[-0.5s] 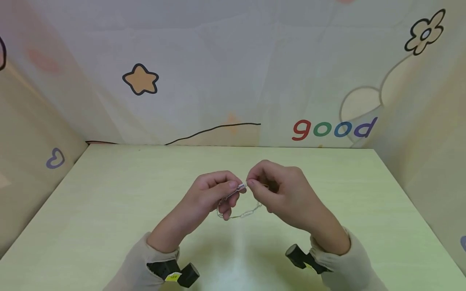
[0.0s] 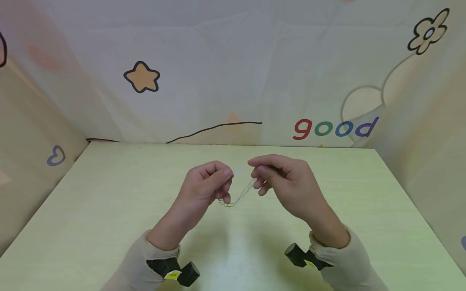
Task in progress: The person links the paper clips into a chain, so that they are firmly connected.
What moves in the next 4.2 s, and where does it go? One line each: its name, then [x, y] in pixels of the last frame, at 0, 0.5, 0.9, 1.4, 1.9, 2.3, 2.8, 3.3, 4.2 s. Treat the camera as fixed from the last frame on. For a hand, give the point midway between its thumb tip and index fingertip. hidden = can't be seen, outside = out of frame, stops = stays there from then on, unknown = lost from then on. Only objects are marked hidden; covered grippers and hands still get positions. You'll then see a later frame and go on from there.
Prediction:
chain of colored paper clips: [236, 191] [232, 189] [230, 192] [233, 189] [237, 182] [237, 189] [241, 177] [238, 184] [237, 202]
left hand: [234, 175] [236, 173] [235, 175] [235, 177] [238, 180] [235, 178] [224, 169] [228, 180] [225, 199]
right hand: [253, 168] [243, 162] [240, 165] [240, 165] [245, 161] [249, 169] [267, 171] [255, 177] [250, 198]

